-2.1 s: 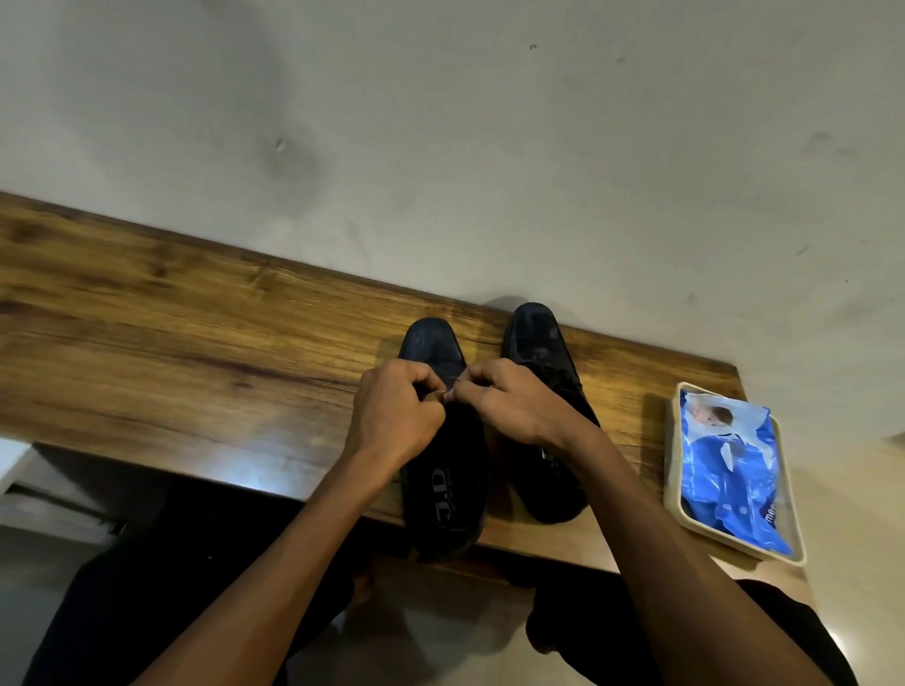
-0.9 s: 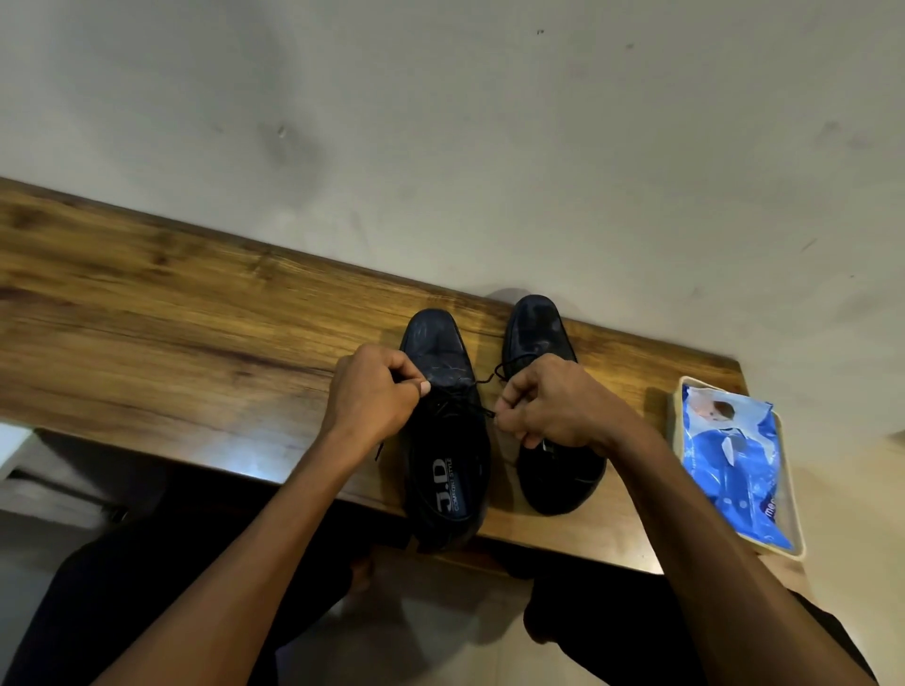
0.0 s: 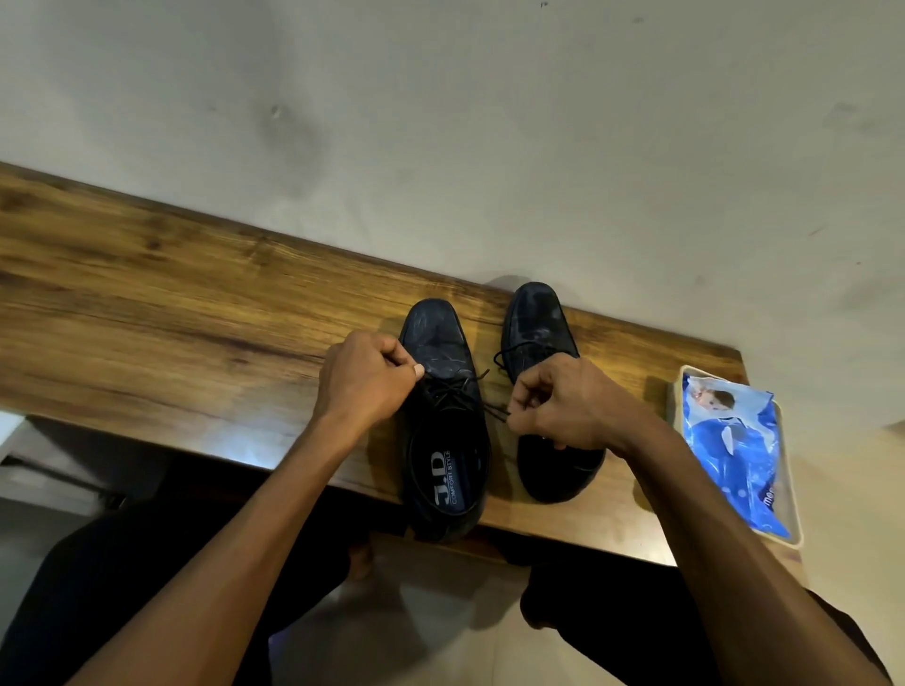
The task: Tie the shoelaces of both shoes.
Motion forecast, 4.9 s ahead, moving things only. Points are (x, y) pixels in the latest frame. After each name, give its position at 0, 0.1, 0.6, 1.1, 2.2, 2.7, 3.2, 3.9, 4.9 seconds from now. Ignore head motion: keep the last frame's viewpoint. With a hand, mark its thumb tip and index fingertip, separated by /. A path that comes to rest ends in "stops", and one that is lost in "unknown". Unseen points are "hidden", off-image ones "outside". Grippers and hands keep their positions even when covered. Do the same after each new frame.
thin black shoelace: (451, 386) (452, 385) (447, 381) (451, 380) (437, 372) (454, 372) (471, 379) (468, 359) (456, 372)
left hand: (421, 366)/(418, 372) (423, 363)/(421, 369) (407, 366)/(411, 371) (422, 355)/(423, 359) (428, 387)/(440, 393) (432, 370)/(443, 389) (461, 364)/(476, 377) (463, 366)/(464, 377) (445, 372)/(454, 376)
right hand: (509, 422)/(513, 423) (507, 397)/(510, 401) (500, 413)/(512, 420) (509, 398)/(518, 414) (460, 371)/(429, 373) (485, 364)/(471, 359) (479, 392)/(474, 405) (481, 351)/(471, 344) (459, 374)/(459, 374)

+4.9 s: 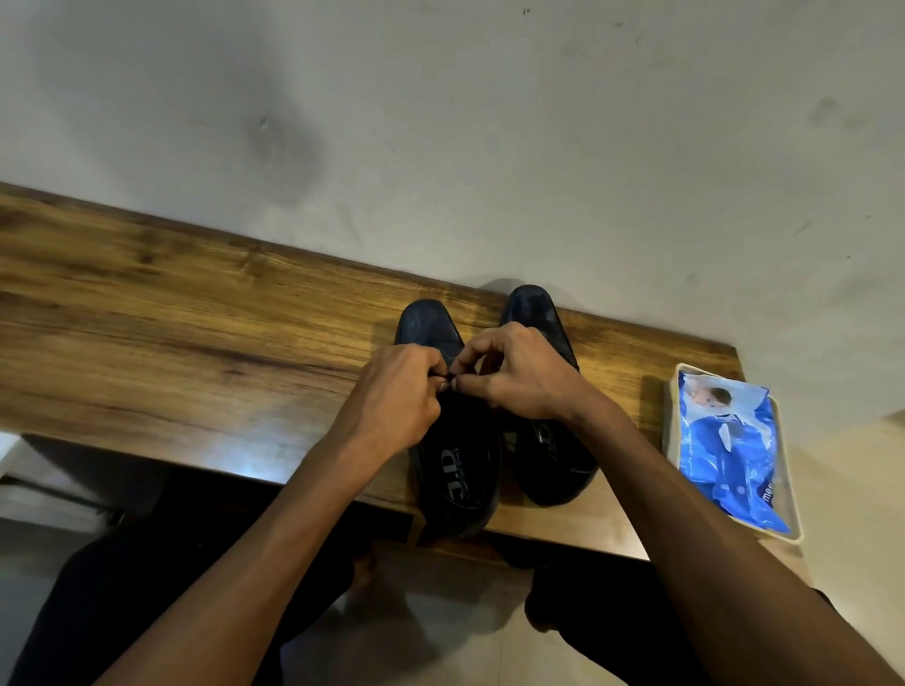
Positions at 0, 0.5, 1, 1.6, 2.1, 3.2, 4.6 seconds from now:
black leather dress shoe: (450, 420) (450, 419) (452, 418) (451, 417) (449, 414) (450, 414) (427, 396)
left hand: (439, 377)/(449, 382) (443, 370)/(454, 375) (454, 364)/(465, 370) (444, 364)/(451, 374) (426, 365)/(428, 371) (424, 354)/(430, 351) (512, 344)/(498, 322)
right hand: (453, 379)/(454, 380) (453, 367)/(452, 373) (458, 366)/(457, 366) (483, 373)/(490, 381) (497, 382)/(514, 380) (492, 389)/(503, 382) (568, 376)/(598, 336)

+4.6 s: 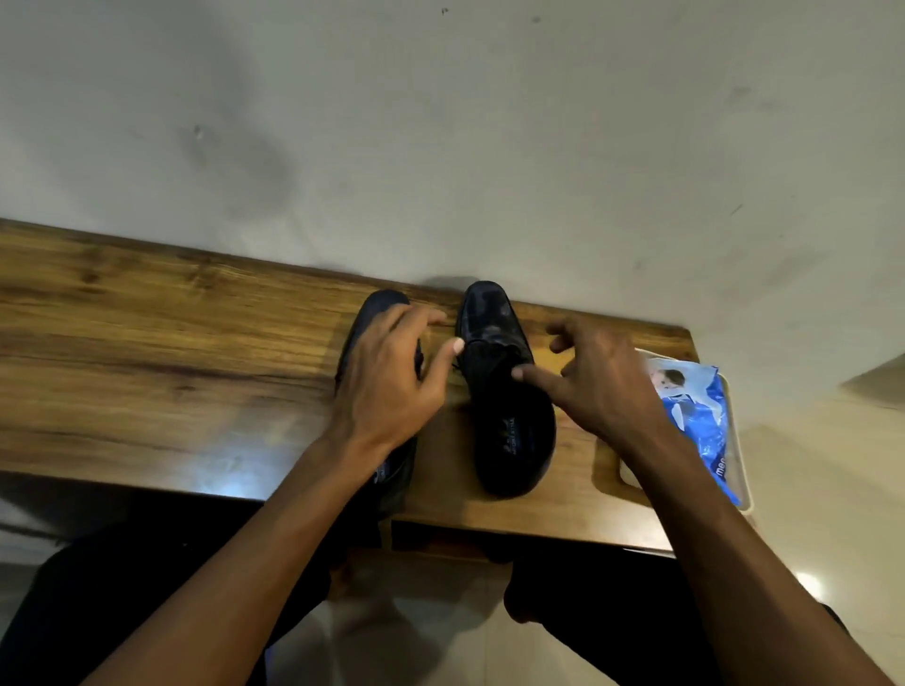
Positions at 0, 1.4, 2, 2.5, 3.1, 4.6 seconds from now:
thin black shoelace: (491, 351) (510, 383) (509, 389) (509, 382) (498, 368) (510, 368)
left hand: (454, 340)/(441, 319) (494, 365)/(495, 376) (495, 363)/(502, 368) (496, 353)/(510, 356) (464, 305)/(488, 317) (500, 354)/(503, 363)
right hand: (515, 368)/(545, 327) (526, 362)/(540, 400) (520, 406)/(529, 393) (520, 407)/(512, 380) (554, 354)/(536, 396) (529, 354)/(519, 344)

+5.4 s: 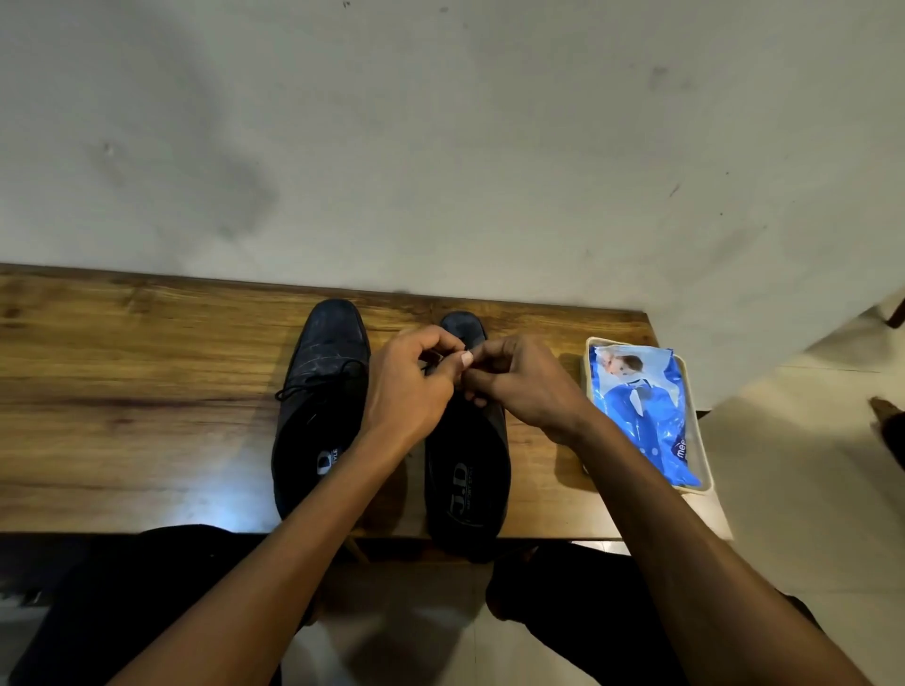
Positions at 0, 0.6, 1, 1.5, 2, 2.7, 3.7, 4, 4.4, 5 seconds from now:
thin black shoelace: (464, 366) (462, 375) (459, 379) (458, 376) (473, 386) (471, 385) (474, 392) (475, 388) (468, 391) (472, 395)
left hand: (466, 351)/(465, 350) (463, 375)/(461, 377) (457, 376)/(458, 384) (449, 377)/(459, 382) (461, 378)/(458, 385) (461, 378)/(457, 387) (415, 384)/(418, 391) (452, 356)/(413, 398) (449, 365)/(423, 397) (432, 373)/(420, 401)
right hand: (460, 373)/(453, 375) (464, 363)/(461, 374) (462, 384)/(451, 376) (447, 378)/(465, 396) (487, 392)/(483, 389) (486, 388)/(484, 390) (538, 392)/(571, 418) (519, 352)/(545, 404) (481, 380)/(503, 423) (492, 404)/(502, 429)

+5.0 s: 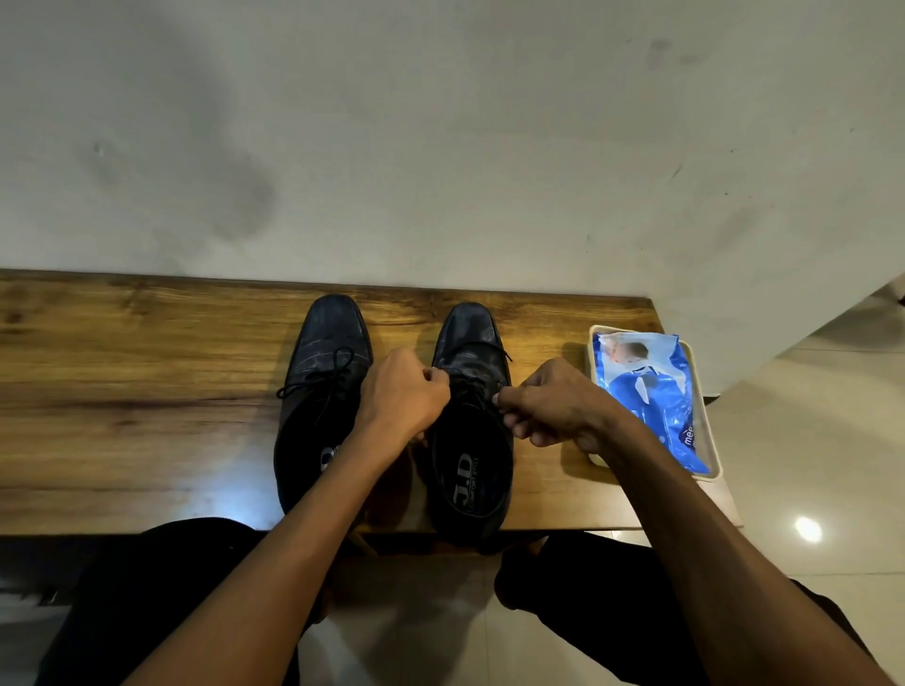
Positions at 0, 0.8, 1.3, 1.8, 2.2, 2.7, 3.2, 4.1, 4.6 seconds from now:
thin black shoelace: (474, 388) (468, 366) (459, 359) (472, 358) (470, 368) (467, 369) (471, 370) (470, 371) (471, 379)
left hand: (433, 367)/(421, 395) (433, 343)/(446, 350) (420, 332)/(432, 339) (467, 330)/(467, 332) (474, 384)/(474, 365) (460, 387)/(467, 373) (473, 383)/(470, 385) (466, 381)/(473, 388) (467, 385)/(472, 392)
right hand: (495, 396)/(505, 420) (505, 343)/(523, 338) (472, 364)/(477, 355) (480, 367)/(463, 369) (471, 372)/(467, 376) (472, 372)/(469, 375) (472, 374)/(469, 377) (482, 383)/(458, 375) (470, 387)/(470, 386)

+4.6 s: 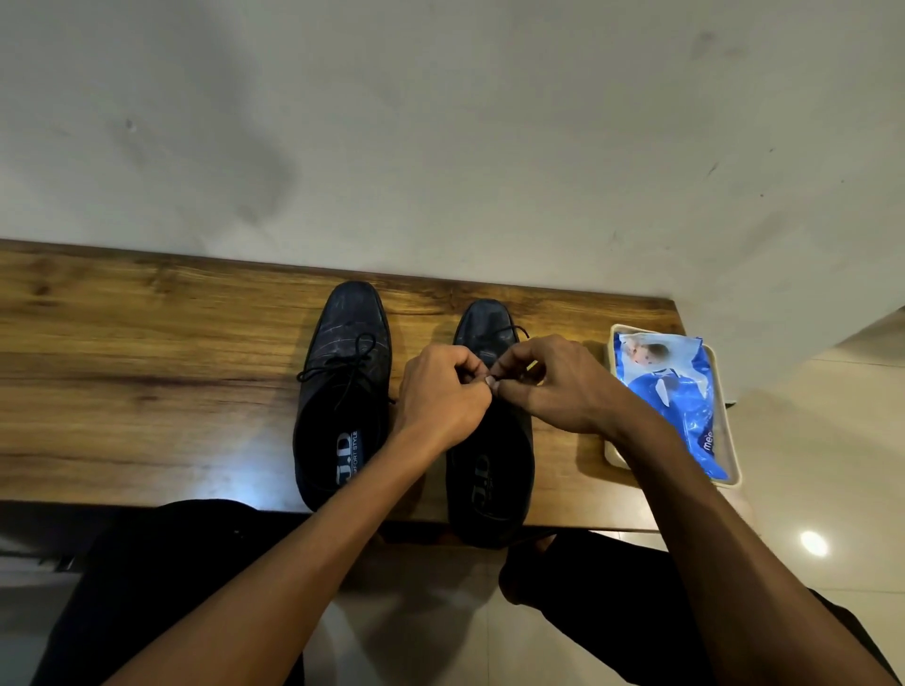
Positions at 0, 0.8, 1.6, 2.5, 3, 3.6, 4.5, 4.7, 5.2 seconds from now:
thin black shoelace: (492, 372) (489, 375) (498, 393) (501, 394) (504, 390) (500, 398) (511, 379) (508, 378) (488, 378)
left hand: (487, 378)/(493, 385) (484, 381)/(495, 384) (467, 371)/(468, 378) (440, 365)/(445, 376) (433, 371)/(438, 383) (435, 367)/(426, 369) (521, 394)/(517, 385) (496, 393)/(496, 389) (487, 394)/(480, 398)
right hand: (490, 380)/(490, 380) (483, 375)/(496, 398) (545, 425)/(543, 429) (556, 409)/(560, 416) (550, 391)/(558, 396) (554, 438)/(564, 433) (510, 362)/(517, 350) (518, 337)/(508, 333) (489, 361)/(495, 375)

